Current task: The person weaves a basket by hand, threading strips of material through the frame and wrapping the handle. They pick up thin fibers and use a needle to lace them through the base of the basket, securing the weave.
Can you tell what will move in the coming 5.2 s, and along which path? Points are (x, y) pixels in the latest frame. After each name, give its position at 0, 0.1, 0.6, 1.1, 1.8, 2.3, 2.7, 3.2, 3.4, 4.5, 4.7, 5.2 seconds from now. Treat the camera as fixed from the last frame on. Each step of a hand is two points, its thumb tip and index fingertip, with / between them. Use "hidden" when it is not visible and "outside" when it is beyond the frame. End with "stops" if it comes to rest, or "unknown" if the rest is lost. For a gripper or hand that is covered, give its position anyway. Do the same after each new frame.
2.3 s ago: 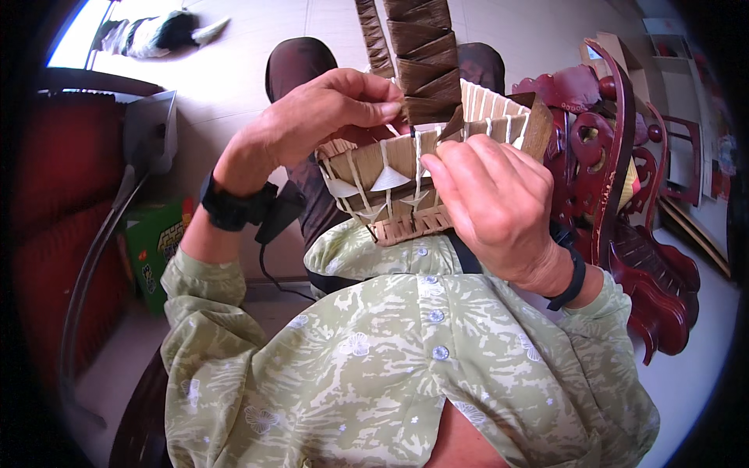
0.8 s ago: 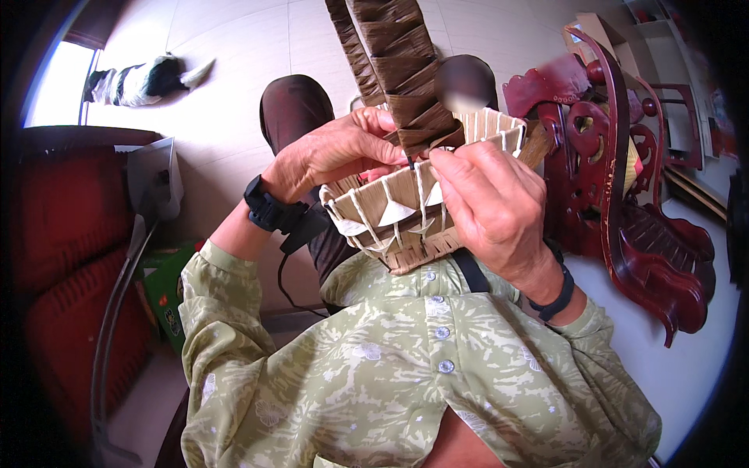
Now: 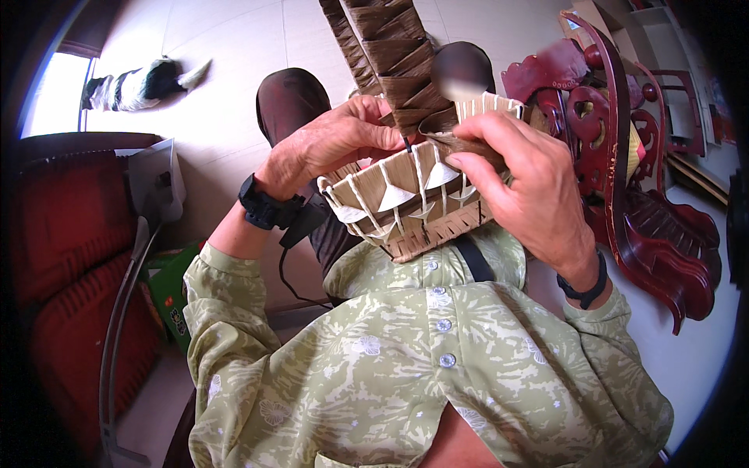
long brown weaving strip: (442, 131) (442, 132) (415, 132) (431, 130) (415, 127) (429, 124) (433, 122) (419, 123) (419, 124) (430, 129) (409, 127) (442, 114)
left hand: (393, 144)/(413, 134) (392, 145)/(406, 134) (395, 141)/(416, 121) (400, 134)/(419, 124) (396, 133)/(416, 111) (402, 123)/(421, 107) (398, 131)/(415, 119) (393, 127)/(413, 111) (391, 129)/(416, 112) (380, 118)/(403, 109) (381, 109)/(402, 106) (352, 120)/(358, 102)
right hand: (461, 153)/(466, 132) (466, 152)/(476, 142) (444, 132)/(447, 130) (460, 134)/(469, 131) (443, 129)/(450, 129) (458, 123)/(464, 120) (465, 123)/(463, 112) (442, 128)/(451, 125) (438, 115)/(445, 117) (449, 134)/(457, 124) (432, 119)/(435, 117) (457, 180)/(469, 171)

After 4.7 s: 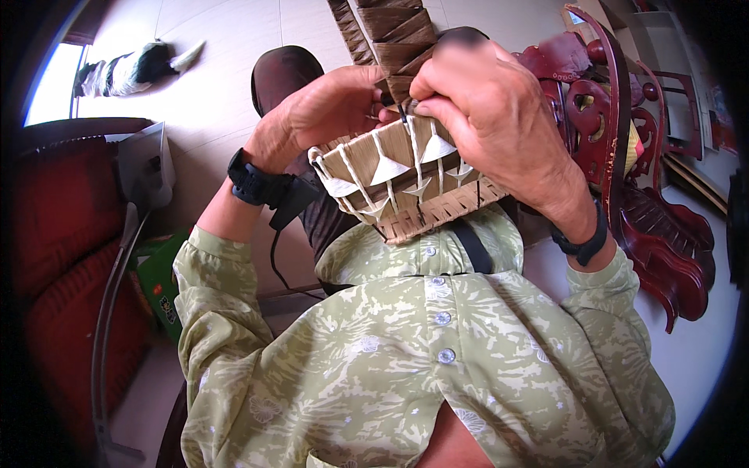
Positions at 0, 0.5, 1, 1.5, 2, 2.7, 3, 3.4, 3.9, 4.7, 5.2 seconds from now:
woven basket with brown wrapped handle: (412, 167) (412, 158) (414, 156) (413, 156) (416, 155) (412, 155) (423, 158) stops
long brown weaving strip: (410, 105) (444, 95) (447, 124) (443, 109) (442, 112) (275, 114) (276, 87) (242, 63) (323, 69) (298, 69) (237, 153)
left hand: (381, 86)/(403, 85) (350, 98)/(356, 80) (334, 53)/(359, 52) (316, 95)/(308, 76) (304, 68)/(319, 92) (237, 126)/(227, 123) (176, 88)/(227, 86) (320, 156)/(319, 119) (322, 88)/(344, 103) (178, 136)/(191, 121) (146, 227)/(152, 223)
right hand: (435, 97)/(439, 95) (461, 162)/(475, 152) (482, 115)/(504, 104) (498, 134)/(513, 120) (474, 150)/(493, 122) (346, 127)/(353, 108) (347, 113)/(366, 111) (309, 121)/(320, 111) (504, 169)/(529, 140) (542, 148)/(547, 121) (577, 68)/(581, 30)

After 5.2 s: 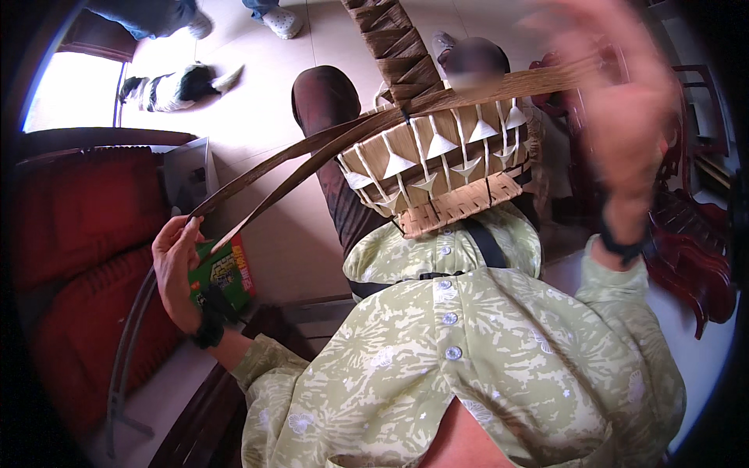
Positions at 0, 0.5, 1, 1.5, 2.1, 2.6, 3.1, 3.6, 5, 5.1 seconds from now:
woven basket with brown wrapped handle: (433, 156) (466, 142) (474, 147) (459, 149) (445, 150) (445, 150) (427, 156) (425, 164) (431, 160) (431, 159)
long brown weaving strip: (275, 161) (246, 186) (255, 212) (363, 162) (239, 207) (421, 231) (373, 253) (362, 245) (365, 228) (364, 227)
left hand: (190, 219)/(196, 217) (129, 277)/(145, 276) (278, 149)/(312, 153) (375, 140)/(369, 140) (261, 381)/(260, 364) (224, 187)/(150, 116) (386, 123)/(390, 111) (389, 131)/(400, 122) (379, 82)/(387, 86) (379, 83)/(387, 87)
right hand: (538, 51)/(538, 16) (363, 142)/(363, 135) (321, 201)/(327, 188) (328, 251)/(319, 237) (329, 208)/(312, 183) (526, 228)/(528, 206) (460, 137)/(470, 126) (446, 129)/(460, 122) (434, 70)/(453, 70) (434, 71)/(453, 70)

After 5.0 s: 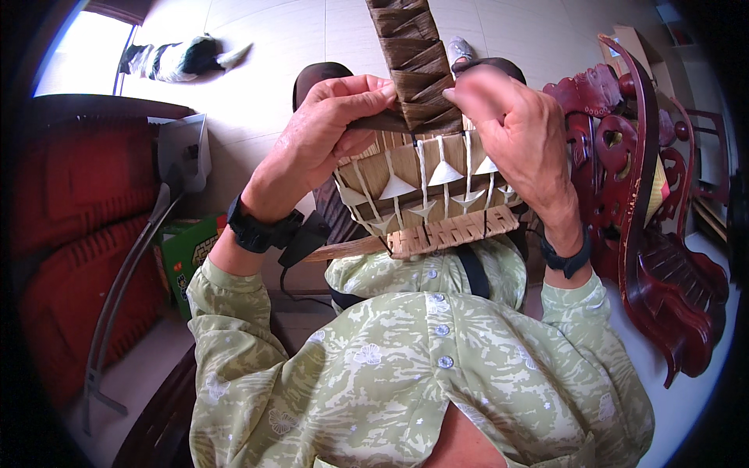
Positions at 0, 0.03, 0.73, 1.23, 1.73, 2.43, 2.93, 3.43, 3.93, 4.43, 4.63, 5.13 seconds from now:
woven basket with brown wrapped handle: (431, 181) (430, 181) (432, 188) (429, 195) (429, 198) (434, 156) (419, 145) (415, 154) (439, 164) (440, 170) stops
long brown weaving strip: (351, 248) (351, 248) (267, 166) (271, 163) (272, 186) (348, 224) (393, 247) (282, 279) (277, 243) (278, 231) (373, 243) (383, 243)
left hand: (388, 94)/(396, 98) (388, 94)/(396, 99) (398, 107)/(406, 118) (406, 115)/(418, 117) (392, 155)/(402, 139) (398, 194)/(408, 168) (359, 248)/(359, 236) (363, 271)/(363, 247) (349, 232)/(350, 230) (348, 245)/(356, 242) (367, 257)/(368, 249) (375, 252)/(375, 246)
right hand: (451, 91)/(471, 93) (451, 92)/(471, 93) (447, 105)/(446, 96) (443, 104)/(433, 98) (436, 153)/(426, 128) (429, 202)/(441, 193) (450, 211)/(447, 200) (405, 212)/(403, 213) (401, 243)/(401, 240) (396, 247)/(398, 246) (394, 251)/(397, 246) (394, 253)/(399, 247)

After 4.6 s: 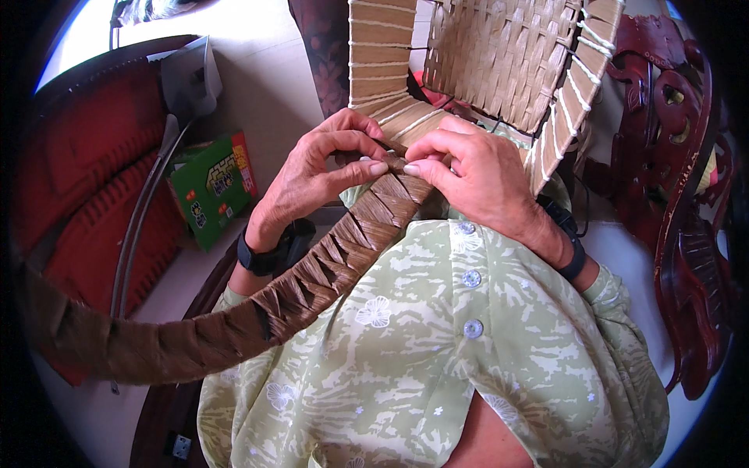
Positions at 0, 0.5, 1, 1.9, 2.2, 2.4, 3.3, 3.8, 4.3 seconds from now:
woven basket with brown wrapped handle: (480, 76) (482, 78) (479, 77) (444, 41) (424, 109) (442, 117) (445, 86) (445, 86) (472, 120)
long brown weaving strip: (392, 153) (404, 155) (386, 156) (363, 174) (364, 197) (384, 191) (421, 167) (457, 99) (640, 166)
left hand: (385, 171)/(386, 161) (394, 165)/(395, 157) (373, 147)/(372, 148) (327, 81)/(339, 67) (337, 76)/(350, 37) (375, 73)/(384, 39) (423, 195)/(424, 183) (388, 74)/(383, 38) (423, 69)/(436, 32)
right hand: (417, 165)/(423, 160) (417, 168)/(425, 160) (443, 131)/(437, 132) (350, 72)/(371, 64) (371, 1)/(400, 24) (430, 7)/(440, 40) (428, 140)/(450, 158) (477, 127)/(453, 132) (690, 226)/(683, 220)

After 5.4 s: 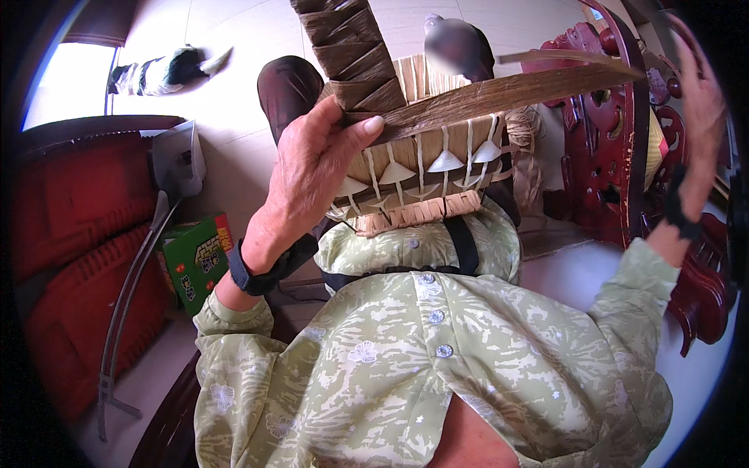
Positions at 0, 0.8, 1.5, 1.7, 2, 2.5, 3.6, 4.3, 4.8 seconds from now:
woven basket with brown wrapped handle: (415, 158) (397, 168) (398, 164) (398, 167) (413, 152) (417, 142) (373, 160) (351, 172) (364, 171)
long brown weaving strip: (527, 90) (409, 131) (380, 134) (379, 136) (420, 73) (441, 71) (431, 75) (418, 87) (427, 108)
left hand: (377, 123)/(368, 117) (385, 132)/(386, 110) (338, 125)/(353, 118) (348, 132)/(361, 126) (323, 138)/(335, 122) (320, 155)/(317, 132) (302, 153)/(278, 174) (272, 156)/(254, 187) (294, 144)/(270, 177)
right hand: (652, 45)/(651, 27) (427, 120)/(434, 114) (369, 114)/(362, 105) (359, 109)/(348, 99) (433, 37)/(426, 37) (530, 120)/(524, 121) (480, 118)/(477, 119) (490, 158)/(489, 157) (444, 147)/(449, 142)

